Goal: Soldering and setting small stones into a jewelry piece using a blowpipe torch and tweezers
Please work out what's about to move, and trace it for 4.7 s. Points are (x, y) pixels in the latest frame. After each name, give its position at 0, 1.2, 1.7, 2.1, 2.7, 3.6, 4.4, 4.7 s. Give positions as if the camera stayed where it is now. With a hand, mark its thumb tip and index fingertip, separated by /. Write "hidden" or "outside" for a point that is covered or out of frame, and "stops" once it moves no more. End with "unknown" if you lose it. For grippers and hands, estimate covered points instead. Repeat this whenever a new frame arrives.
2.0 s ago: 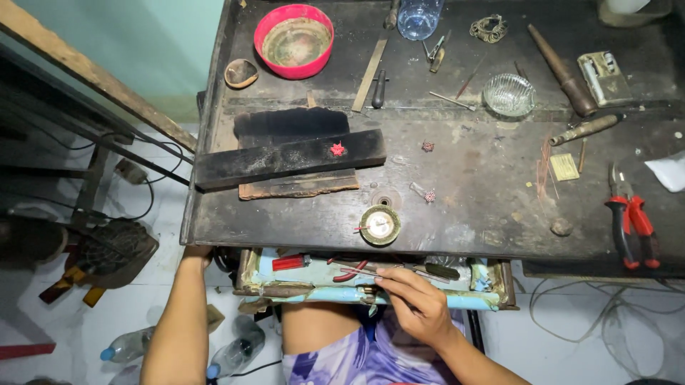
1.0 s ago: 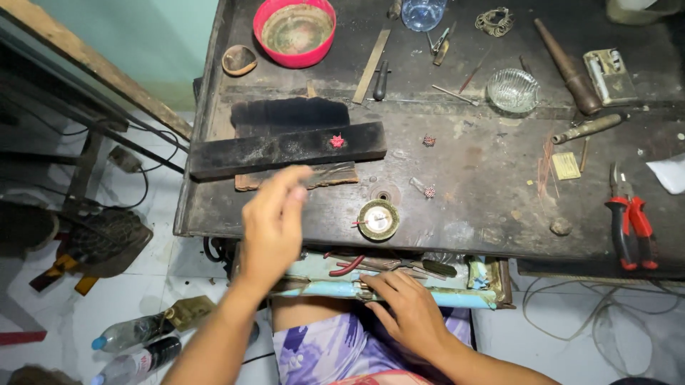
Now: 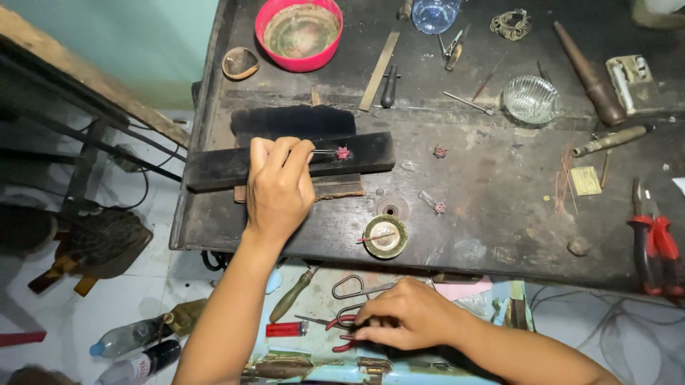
metal tweezers: (319, 152) (348, 197) (341, 208) (339, 234) (343, 241) (378, 180) (411, 155) (412, 159)
silvery flower-shaped jewelry piece: (342, 153) (392, 201) (380, 188) (383, 213) (387, 216) (410, 173) (428, 153) (432, 154)
left hand: (307, 159)/(314, 147) (335, 203)/(341, 200) (318, 215)/(325, 214) (312, 222)/(323, 244) (314, 227)/(329, 251) (365, 186)/(370, 186) (398, 157)/(402, 154) (401, 159)/(406, 153)
right hand: (360, 337)/(362, 329) (384, 343)/(387, 332) (383, 346)/(386, 335) (386, 346)/(386, 335) (385, 347)/(387, 336) (371, 365)/(375, 350) stops

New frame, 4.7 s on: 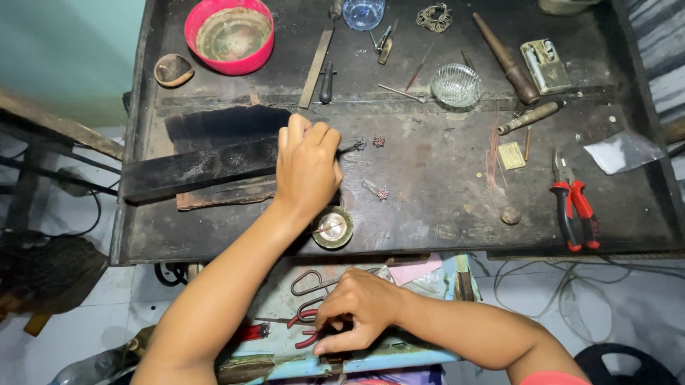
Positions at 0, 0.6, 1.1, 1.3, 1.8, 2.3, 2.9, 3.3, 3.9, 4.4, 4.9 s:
metal tweezers: (342, 150) (291, 202) (294, 192) (301, 203) (285, 215) (289, 213) (289, 213) (289, 216) (288, 214) (288, 214) (277, 222)
thin copper wire: hidden hidden hidden hidden hidden hidden hidden hidden hidden (493, 154) (424, 180)
left hand: (333, 150)/(336, 144) (279, 207)/(281, 197) (286, 200)/(287, 192) (290, 212)/(291, 206) (277, 224)/(279, 219) (277, 224)/(275, 217) (278, 216)/(275, 211) (280, 220)/(278, 215) (281, 220)/(279, 215) (278, 218)/(277, 213) (345, 290)/(341, 282)
right hand: (320, 347)/(328, 333) (340, 314)/(349, 302) (335, 312)/(347, 302) (345, 297)/(355, 293) (510, 172)/(511, 162) (495, 168)/(495, 134) (490, 171)/(492, 128) (486, 171)/(487, 125) (483, 171)/(480, 123) (485, 160)/(485, 120) (430, 173)/(448, 172)

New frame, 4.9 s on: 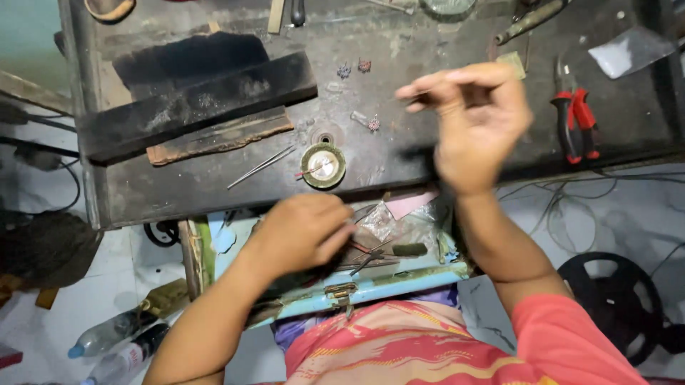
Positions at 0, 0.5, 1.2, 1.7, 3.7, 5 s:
thin copper wire: (428, 96) (411, 123) (390, 155) (380, 174) (367, 180) (379, 189)
small dark metal pliers: (369, 255) (363, 233) (348, 184) (344, 184) (338, 196) (341, 200)
left hand: (347, 231)/(342, 223) (379, 259)/(379, 253) (356, 191)/(358, 160) (350, 193)/(355, 165) (351, 201)/(357, 181) (345, 203)/(344, 178)
right hand: (435, 86)/(457, 83) (419, 130)/(441, 133) (392, 163)/(426, 168) (380, 178)/(410, 186) outside (353, 199)/(356, 186)

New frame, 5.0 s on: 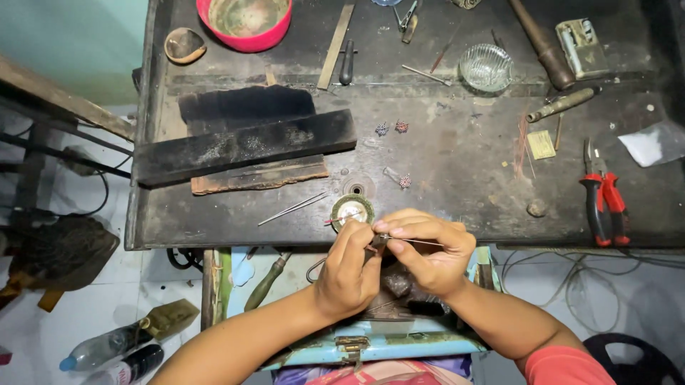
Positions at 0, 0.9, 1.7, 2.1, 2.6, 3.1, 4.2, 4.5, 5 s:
thin copper wire: (415, 241) (420, 256) hidden hidden hidden (435, 287) (420, 302) (417, 306) hidden
small dark metal pliers: (376, 246) (382, 253) (383, 254) (384, 255) (385, 258) (384, 268) (379, 301) (372, 296) (373, 297)
left hand: (380, 249)/(383, 227) (378, 258)/(389, 236) (372, 245)/(391, 239) (372, 245)/(392, 239) (375, 245)/(393, 242) (402, 256)/(387, 264) (385, 300)/(385, 298) (374, 295)/(379, 291) (387, 300)/(372, 295)
right hand: (389, 248)/(395, 235) (392, 256)/(398, 252) (392, 256)/(395, 254) (392, 256)/(395, 255) (393, 258)/(396, 258) (395, 268)/(401, 268) (396, 315)/(405, 308) (387, 311)/(403, 301) (390, 308)/(405, 307)

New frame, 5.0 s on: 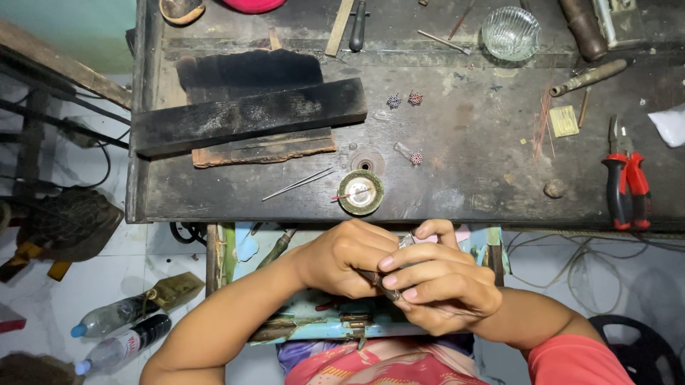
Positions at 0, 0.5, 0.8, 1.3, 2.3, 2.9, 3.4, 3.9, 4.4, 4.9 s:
thin copper wire: hidden hidden hidden (435, 225) (421, 224) (421, 220) (448, 199) (413, 195) (391, 200) (385, 198)
small dark metal pliers: (378, 282) (377, 268) (397, 238) (395, 229) (390, 230) (394, 226) (388, 236) (382, 248) stops
left hand: (392, 285)/(377, 280) (394, 283)/(395, 272) (403, 244)/(414, 249) (406, 234)/(417, 241) (396, 234)/(402, 250) (397, 234)/(410, 245) (388, 258)/(392, 255) (389, 207)/(411, 213) (373, 198)/(381, 197) (376, 191)/(378, 193)
right hand: (395, 294)/(412, 295) (403, 280)/(415, 278) (420, 234)/(425, 237) (413, 225)/(415, 225) (408, 226)/(413, 227) (414, 220)/(419, 220) (439, 201)/(448, 203) (415, 195)/(408, 185) (401, 209)/(404, 190) (401, 200)/(409, 185)

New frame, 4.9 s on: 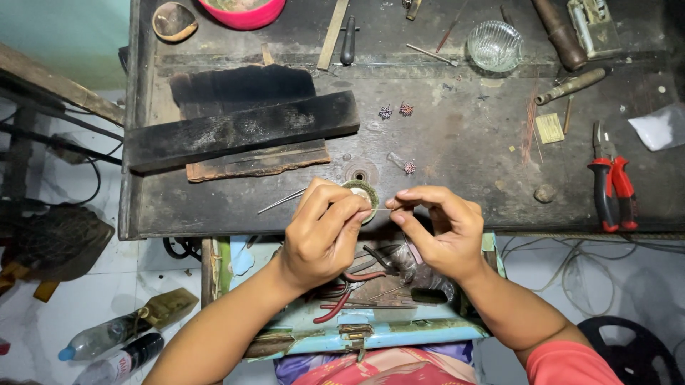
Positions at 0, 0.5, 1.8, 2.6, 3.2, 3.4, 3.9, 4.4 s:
copper flower-shaped jewelry piece: (409, 168) (409, 168) (409, 168) (390, 209) (392, 216) (392, 219) stops
thin copper wire: (378, 209) (361, 204) hidden (380, 217) (383, 221) stops
left hand: (368, 203)/(371, 204) (356, 197)/(363, 200) (355, 187)/(357, 187) (376, 215)/(378, 215) stops
right hand: (394, 211)/(401, 195) (404, 195)/(416, 179) (408, 182)/(414, 152) (384, 220)/(391, 202) (382, 228)/(395, 210) (383, 228)/(396, 212) (384, 230)/(397, 215) (402, 225)/(398, 217)

